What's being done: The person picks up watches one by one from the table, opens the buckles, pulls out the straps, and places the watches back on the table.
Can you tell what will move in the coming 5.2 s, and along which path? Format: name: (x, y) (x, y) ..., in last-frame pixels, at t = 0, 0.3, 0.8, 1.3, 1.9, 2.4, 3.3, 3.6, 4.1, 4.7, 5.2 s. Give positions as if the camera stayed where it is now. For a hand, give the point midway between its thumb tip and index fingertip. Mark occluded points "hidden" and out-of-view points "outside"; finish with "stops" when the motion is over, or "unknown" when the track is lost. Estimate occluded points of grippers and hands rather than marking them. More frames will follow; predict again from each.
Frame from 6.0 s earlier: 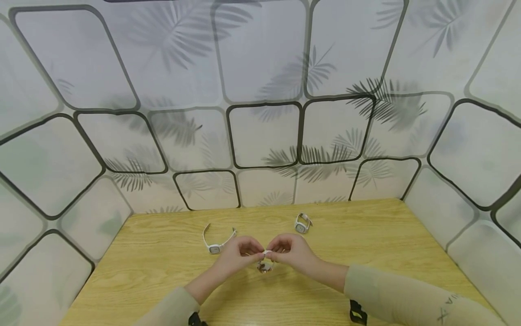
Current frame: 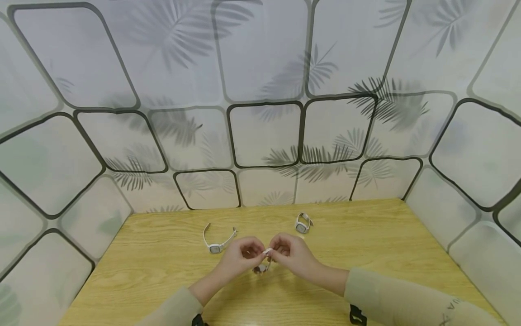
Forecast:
right hand: (269, 252) (269, 252) (267, 253) (270, 248) (266, 250) (268, 249) (273, 243) (274, 240) stops

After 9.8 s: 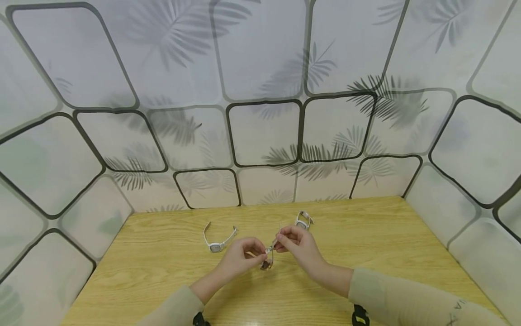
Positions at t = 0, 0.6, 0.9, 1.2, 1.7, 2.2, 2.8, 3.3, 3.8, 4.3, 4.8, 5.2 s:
left hand: (267, 255) (267, 254) (267, 254) (267, 252) (267, 252) (265, 251) (264, 249) (264, 249) (263, 248) (262, 247) (260, 248) (257, 247)
right hand: (277, 236) (272, 241) (271, 247) (270, 247) (270, 247) (270, 248) (274, 247) (277, 247) (280, 246) (283, 244) stops

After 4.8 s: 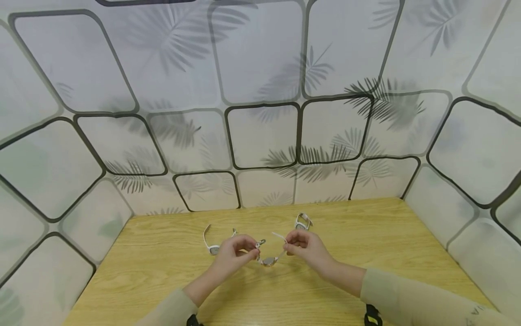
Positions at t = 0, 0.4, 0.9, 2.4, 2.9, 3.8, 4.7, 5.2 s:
rose gold watch with white strap: (269, 261) (269, 259) (267, 257) (248, 259) (240, 264) (226, 270) (216, 274) (213, 274)
left hand: (259, 250) (257, 249) (252, 247) (230, 250) (222, 255) (210, 263) (202, 262) (200, 262)
right hand: (285, 244) (285, 243) (285, 242) (272, 250) (264, 254) (249, 262) (236, 263) (234, 262)

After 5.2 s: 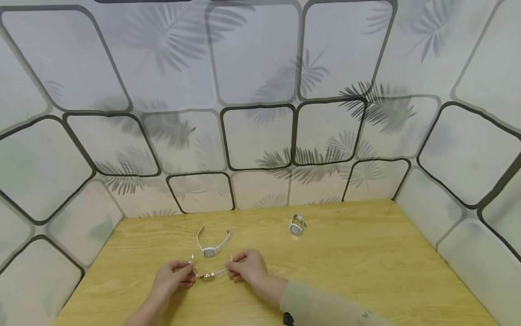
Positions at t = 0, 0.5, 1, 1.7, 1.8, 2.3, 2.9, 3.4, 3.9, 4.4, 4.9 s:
left hand: (194, 265) (194, 266) (194, 264) (193, 265) (193, 265) (192, 263) (194, 252) (206, 242) (224, 238) (239, 235) (255, 234)
right hand: (229, 264) (228, 262) (228, 262) (228, 263) (228, 263) (229, 261) (238, 248) (242, 240) (253, 235) (266, 232) (278, 230)

